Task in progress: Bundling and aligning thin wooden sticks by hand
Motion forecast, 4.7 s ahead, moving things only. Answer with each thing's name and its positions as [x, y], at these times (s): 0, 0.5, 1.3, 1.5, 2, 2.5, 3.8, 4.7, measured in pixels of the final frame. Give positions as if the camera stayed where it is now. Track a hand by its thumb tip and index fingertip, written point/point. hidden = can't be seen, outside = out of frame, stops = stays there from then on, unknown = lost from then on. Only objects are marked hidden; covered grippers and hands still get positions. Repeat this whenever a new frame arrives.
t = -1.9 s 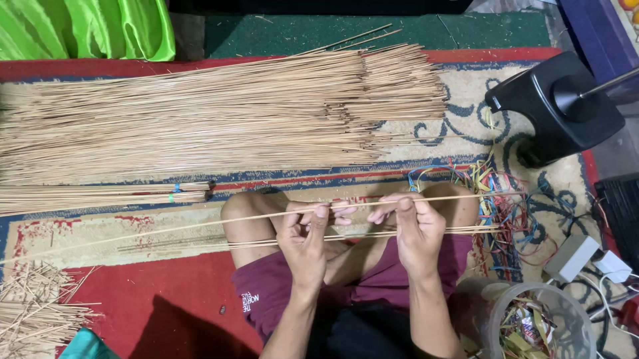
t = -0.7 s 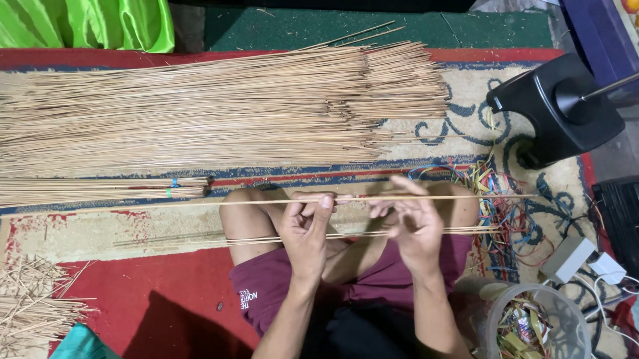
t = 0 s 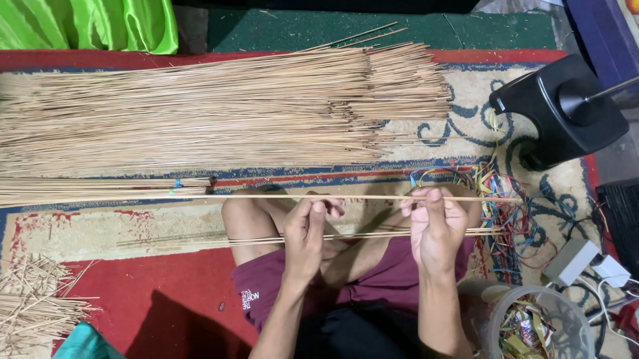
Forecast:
thin wooden stick: [265, 196] [257, 204] [260, 203] [263, 206] [268, 223] [261, 210] [317, 222] [320, 227]
small loose bunch of thin sticks: [334, 236] [334, 236] [334, 236] [334, 236] [334, 236] [334, 236] [334, 236] [345, 227]
left hand: [319, 199]/[341, 203] [295, 197]/[314, 196] [300, 200]/[319, 202] [300, 202]/[319, 205] [323, 212]/[342, 219] [342, 208]/[325, 203] [348, 233]/[339, 211] [332, 229]/[331, 229]
right hand: [434, 192]/[419, 196] [442, 189]/[419, 194] [375, 210]/[378, 204] [370, 219]/[372, 207] [439, 192]/[400, 208] [383, 204]/[376, 212] [392, 220]/[395, 219] [393, 227]/[390, 225]

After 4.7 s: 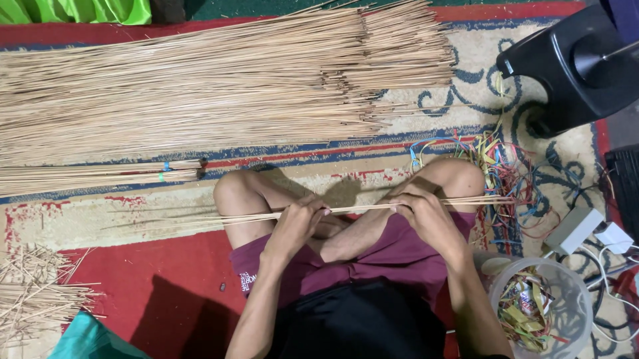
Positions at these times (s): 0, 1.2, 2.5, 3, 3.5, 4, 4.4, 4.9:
small loose bunch of thin sticks: [339, 210] [323, 228] stops
thin wooden stick: hidden hidden [287, 104] [345, 140] [447, 169] [452, 181] [495, 201] [557, 216]
left hand: [327, 213]/[326, 213] [321, 194]/[318, 188] [226, 103]/[238, 103] [232, 117]/[249, 121] [294, 167]/[319, 165] [271, 175]/[290, 168] [313, 197]/[326, 188] [339, 227]/[348, 222]
right hand: [391, 208]/[387, 206] [375, 186]/[372, 173] [411, 132]/[408, 127] [500, 171]/[500, 158] [475, 153]/[483, 139] [504, 164]/[480, 161] [438, 184]/[429, 181] [404, 216]/[395, 214]

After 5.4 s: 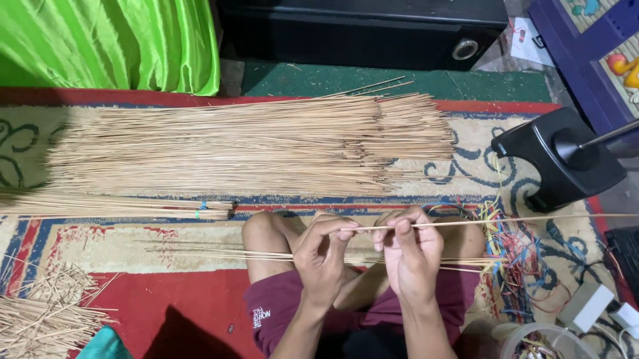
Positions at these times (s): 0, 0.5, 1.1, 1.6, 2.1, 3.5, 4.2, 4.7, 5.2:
thin wooden stick: [519, 219] [506, 224] [503, 227] [501, 228] [500, 256] [507, 227] [486, 242] [490, 234] [478, 234]
left hand: [348, 230]/[355, 226] [338, 248]/[351, 230] [340, 245]/[364, 233] [360, 244]/[360, 241] [343, 241]/[345, 244] [344, 231]/[355, 231] [342, 226]/[338, 229] [349, 217]/[332, 234] [343, 214]/[332, 217]
right hand: [401, 224]/[394, 228] [404, 230]/[396, 234] [408, 231]/[399, 238] [407, 242]/[398, 245] [401, 244]/[390, 246] [395, 229]/[383, 225] [397, 227]/[391, 228] [392, 224]/[385, 225] [384, 229]/[376, 230]

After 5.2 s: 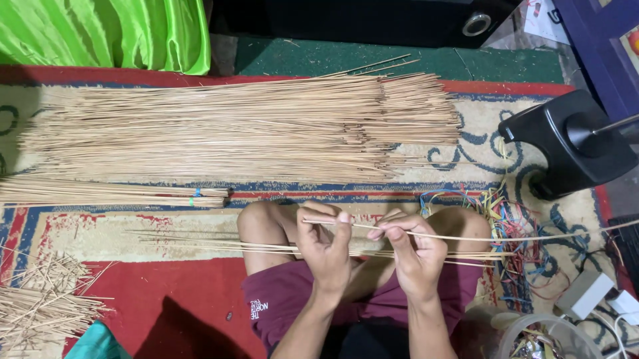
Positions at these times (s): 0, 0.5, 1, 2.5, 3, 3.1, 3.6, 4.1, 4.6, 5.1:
thin wooden stick: [494, 239] [480, 228] [469, 228] [449, 227] [441, 226] [440, 222] [440, 230] [429, 227] [435, 235] [400, 234]
left hand: [345, 212]/[334, 216] [350, 218]/[348, 219] [334, 217]/[343, 220] [341, 226]/[351, 226] [334, 228]/[349, 228] [329, 226]/[344, 227] [330, 227]/[337, 228] [331, 228]/[337, 227] [306, 230]/[322, 232] [318, 229]/[327, 233]
right hand: [390, 230]/[381, 230] [399, 219]/[395, 196] [397, 217]/[393, 200] [403, 226]/[390, 225] [395, 227]/[384, 221] [411, 224]/[393, 218] [390, 221]/[383, 233] [394, 212]/[403, 187] [406, 225]/[407, 205] [406, 224]/[410, 219]

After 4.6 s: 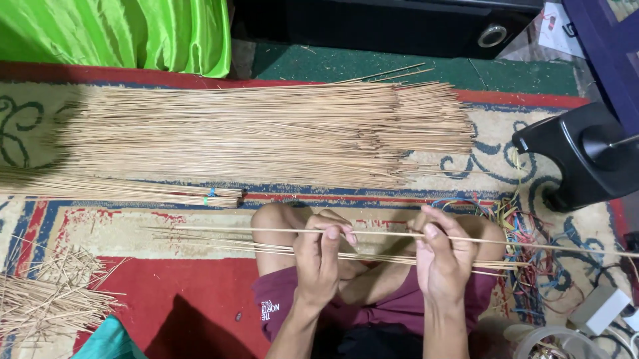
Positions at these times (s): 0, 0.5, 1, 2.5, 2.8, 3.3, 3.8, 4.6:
thin wooden stick: [459, 238] [424, 237] [438, 224] [411, 222] [398, 223] [394, 225] [371, 224] [362, 228]
left hand: [332, 229]/[347, 232] [343, 228]/[351, 233] [373, 214]/[387, 210] [359, 216]/[373, 219] [356, 221]/[372, 223] [362, 221]/[372, 229] [362, 221]/[369, 221] [319, 219]/[324, 221]
right hand: [427, 229]/[428, 209] [427, 228]/[432, 223] [426, 213]/[425, 207] [415, 227]/[408, 223] [427, 221]/[416, 216] [420, 219]/[412, 218] [415, 221]/[416, 195] [427, 226]/[417, 204]

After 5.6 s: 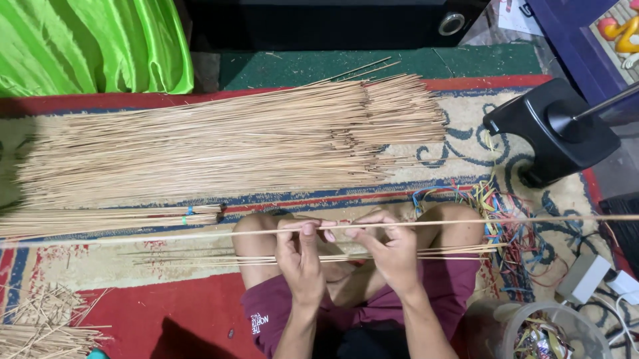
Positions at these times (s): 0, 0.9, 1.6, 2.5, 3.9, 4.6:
thin wooden stick: [324, 227] [327, 240] [339, 228] [329, 225] [320, 219] [321, 221]
left hand: [308, 225]/[315, 224] [342, 234]/[349, 234] [343, 225]/[349, 223] [326, 220]/[340, 224] [309, 216]/[314, 221] [315, 217]/[311, 219]
right hand: [349, 231]/[357, 227] [387, 217]/[392, 225] [404, 216]/[398, 217] [378, 228]/[373, 226] [395, 217]/[383, 211] [383, 223]/[377, 210]

